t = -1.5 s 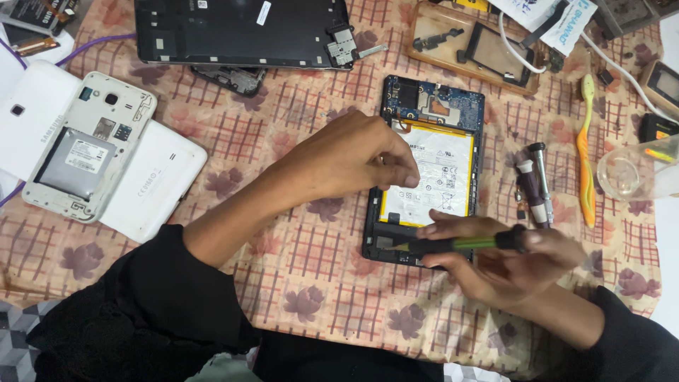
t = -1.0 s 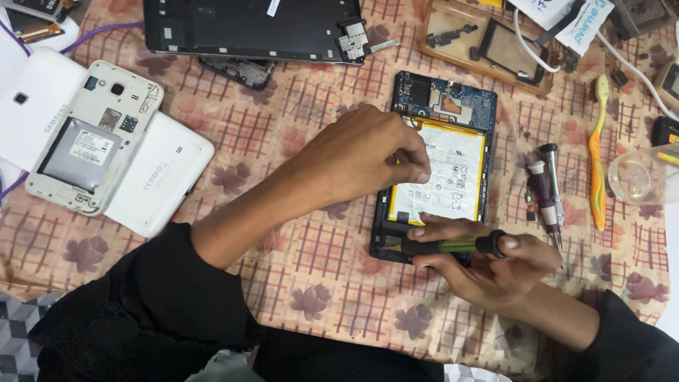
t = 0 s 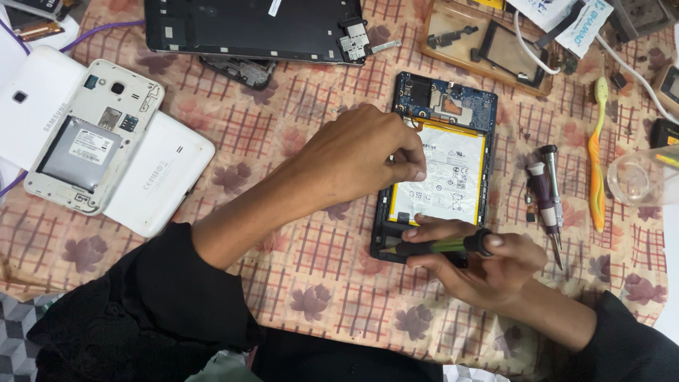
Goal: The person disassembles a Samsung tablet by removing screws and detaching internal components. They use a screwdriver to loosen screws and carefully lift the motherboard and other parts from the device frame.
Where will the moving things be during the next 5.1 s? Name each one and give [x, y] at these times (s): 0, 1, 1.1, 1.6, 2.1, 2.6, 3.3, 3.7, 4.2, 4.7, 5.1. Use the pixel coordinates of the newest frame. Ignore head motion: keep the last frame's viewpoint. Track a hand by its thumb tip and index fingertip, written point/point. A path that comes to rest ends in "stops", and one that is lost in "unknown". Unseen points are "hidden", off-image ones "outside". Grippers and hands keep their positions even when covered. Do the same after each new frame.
green and black precision screwdriver: [438, 246] [520, 243] [529, 245] [543, 248] [547, 252] [516, 254] [449, 250] [446, 245] [443, 245] [424, 228] [426, 242]
left hand: [414, 177]/[414, 168] [399, 234]/[403, 223] [402, 233]/[405, 223] [416, 229]/[411, 229] [417, 227]/[412, 231] [422, 186]/[414, 195] [374, 239]/[374, 214] [375, 240]/[376, 218] [377, 241]/[378, 217] [378, 242]/[379, 214] [378, 198]/[374, 187]
right hand: [428, 263]/[470, 231] [482, 262]/[482, 242] [485, 258]/[505, 228] [496, 252]/[508, 236] [494, 259]/[508, 238] [482, 274]/[478, 254] [495, 245]/[435, 246] [478, 250]/[443, 246] [473, 253]/[433, 246] [408, 265]/[447, 216] [411, 258]/[446, 235]

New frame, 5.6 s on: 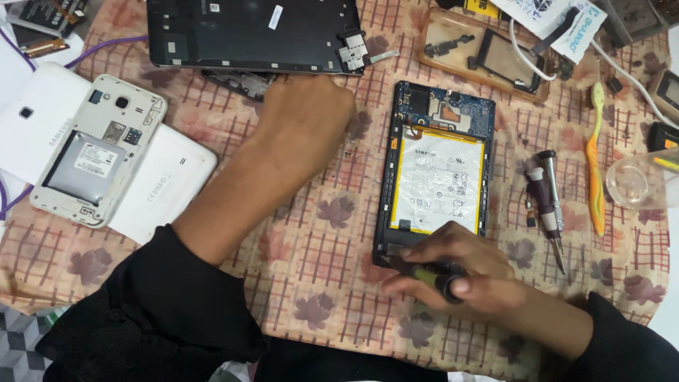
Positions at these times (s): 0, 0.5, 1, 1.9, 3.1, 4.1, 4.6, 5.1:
green and black precision screwdriver: [424, 275] [424, 237] [424, 254] [415, 250] [607, 216] [600, 241] [565, 259] [538, 258]
left hand: [335, 120]/[334, 119] [339, 126]/[345, 127] [341, 122]/[350, 125] [375, 130]/[387, 123] [449, 203]/[461, 182] [453, 212]/[471, 185] [433, 246]/[444, 239] [402, 233]/[439, 238]
right hand: [417, 273]/[418, 244] [417, 263]/[440, 227] [388, 279]/[439, 237] [401, 283]/[436, 239] [540, 209]/outside [527, 233]/[563, 219] [556, 277]/[526, 251] [575, 267]/[514, 259]

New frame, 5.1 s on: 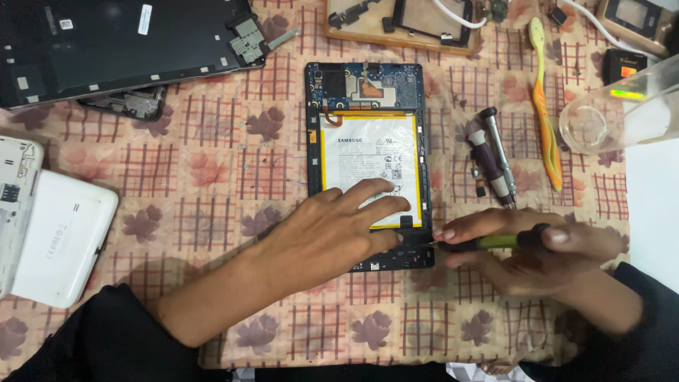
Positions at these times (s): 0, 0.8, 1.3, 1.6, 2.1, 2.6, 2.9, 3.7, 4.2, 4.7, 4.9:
green and black precision screwdriver: [492, 242] [531, 227] [511, 239] [503, 241] [493, 243] [475, 238] [474, 234] [482, 233] [484, 249] [495, 242] [499, 242]
left hand: [350, 241]/[388, 239] [362, 238]/[415, 234] [365, 243]/[409, 236] [366, 243]/[407, 236] [368, 244]/[409, 237] [362, 246]/[409, 235] [362, 248]/[409, 234] [358, 248]/[408, 238] [364, 242]/[415, 233] [364, 238]/[412, 236] [338, 217]/[393, 206]
right hand: [529, 247]/[469, 246] [578, 215]/[487, 231] [520, 248]/[475, 240] [544, 247]/[482, 249] [463, 253]/[519, 214] [459, 269]/[480, 223] [462, 257]/[496, 220] [463, 260]/[534, 218] [469, 262]/[512, 246] [480, 262]/[545, 239] [482, 259]/[534, 233]

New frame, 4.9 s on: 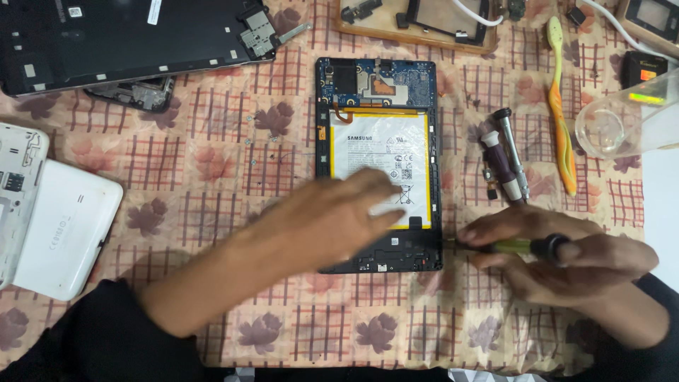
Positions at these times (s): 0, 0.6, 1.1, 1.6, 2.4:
green and black precision screwdriver: [506, 245] [500, 236] [502, 257] [506, 236] [549, 261]
left hand: [345, 216]/[400, 206] [242, 135]/[253, 134] [236, 133]/[238, 128] [237, 164]/[238, 169] [406, 241]/[392, 230]
right hand: [489, 262]/[542, 238] [488, 266]/[519, 216] [456, 267]/[475, 234] [467, 252]/[535, 218] [504, 272]/[502, 241]

